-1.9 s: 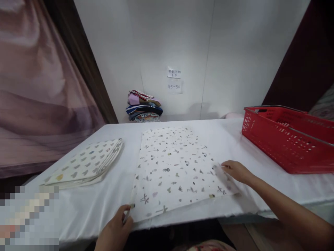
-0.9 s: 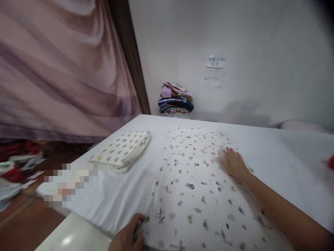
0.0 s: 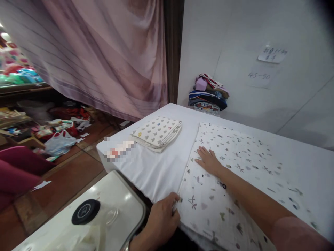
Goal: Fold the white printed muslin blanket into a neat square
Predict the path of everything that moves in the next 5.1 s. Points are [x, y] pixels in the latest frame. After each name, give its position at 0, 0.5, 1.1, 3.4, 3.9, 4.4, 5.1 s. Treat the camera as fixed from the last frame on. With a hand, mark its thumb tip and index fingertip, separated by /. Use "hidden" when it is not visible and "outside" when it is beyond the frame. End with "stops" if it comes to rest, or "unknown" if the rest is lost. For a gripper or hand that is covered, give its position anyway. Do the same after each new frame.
white printed muslin blanket: [237, 179] [235, 179] [240, 188] [264, 221] [266, 189] [236, 167] [231, 166]
left hand: [173, 214]/[179, 203] [173, 214]/[179, 203] [181, 198]/[180, 182] [166, 217]/[172, 210] [198, 137]/[197, 134] [201, 127]/[200, 128] [202, 130]/[201, 130]
right hand: [195, 159]/[196, 150] [194, 162]/[195, 152] outside unknown

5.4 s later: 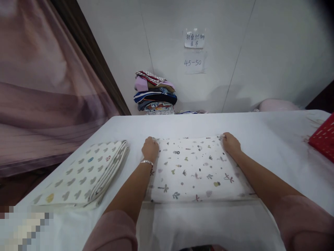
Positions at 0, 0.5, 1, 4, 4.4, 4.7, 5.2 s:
white printed muslin blanket: [194, 169] [196, 170] [196, 171] [225, 189] [227, 193] [225, 190] [224, 193]
left hand: [155, 143]/[153, 139] [178, 141]/[178, 139] [181, 143]/[181, 143] [173, 218]/[168, 206] unknown
right hand: [226, 138]/[223, 135] [212, 141]/[209, 134] [205, 142]/[202, 139] [266, 168]/[268, 160] [186, 171]/[181, 165] [170, 171]/[165, 164] [171, 171]/[164, 169]

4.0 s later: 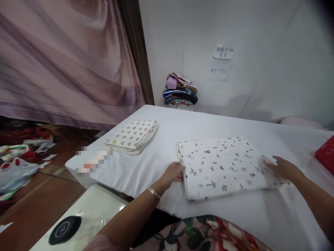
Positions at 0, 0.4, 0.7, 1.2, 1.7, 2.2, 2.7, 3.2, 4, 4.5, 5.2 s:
white printed muslin blanket: [224, 166] [225, 166] [225, 165] [223, 164] [224, 164] [223, 163] [223, 163] [220, 165] [216, 165] stops
right hand: [263, 162]/[267, 158] [198, 147]/[194, 144] [185, 147]/[181, 142] [186, 147]/[181, 144] [186, 147]/[182, 146] [184, 147]/[181, 145] [186, 147]/[180, 143] [185, 145]/[180, 144] [181, 143]/[179, 142] [179, 147]/[178, 147] [181, 147]/[176, 147]

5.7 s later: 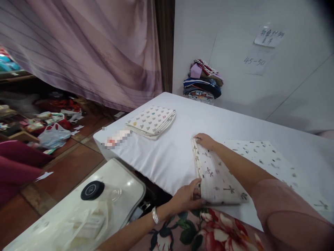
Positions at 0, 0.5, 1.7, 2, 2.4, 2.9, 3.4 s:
white printed muslin blanket: [241, 171] [242, 171] [226, 171] [226, 170] [242, 129] [235, 146] [231, 163]
left hand: [204, 205]/[202, 181] [196, 174]/[194, 166] [200, 141]/[199, 139] [200, 139]/[200, 138] [214, 98]/[213, 94] [192, 146]/[194, 147] [181, 165]/[189, 164]
right hand: [198, 142]/[193, 139] [197, 141]/[197, 133] [254, 145]/[250, 142] [257, 143]/[258, 141] [313, 118]/[317, 118] [293, 178]/[279, 172] [289, 213]/[274, 200]

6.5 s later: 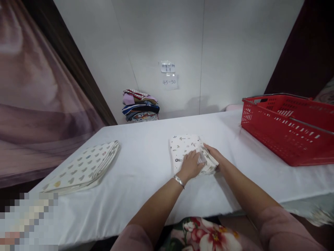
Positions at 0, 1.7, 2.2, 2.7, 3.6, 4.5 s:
left hand: [204, 163]/[200, 154] [190, 163]/[190, 159] [211, 173]/[209, 166] [213, 167]/[210, 167] [218, 169]/[215, 164] [219, 168]/[216, 167]

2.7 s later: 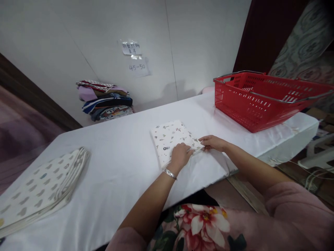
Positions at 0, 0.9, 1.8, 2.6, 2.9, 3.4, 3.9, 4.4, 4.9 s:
white printed muslin blanket: [175, 141] [174, 141] [174, 142] [176, 142] [173, 145] [162, 149] [161, 147] [161, 146] [158, 149]
left hand: [193, 150]/[191, 151] [198, 151]/[195, 148] [198, 150]/[196, 150] [172, 165]/[169, 156] [157, 164]/[161, 155] [136, 161]/[137, 157] [166, 172]/[167, 168] [155, 173]/[159, 166] [149, 166]/[151, 163]
right hand: [200, 144]/[198, 141] [201, 143]/[198, 138] [196, 139]/[196, 139] [198, 145]/[199, 138] [191, 154]/[192, 143] [190, 131]/[190, 130] [184, 133]/[186, 133] [184, 139]/[186, 139] [182, 150]/[180, 151]

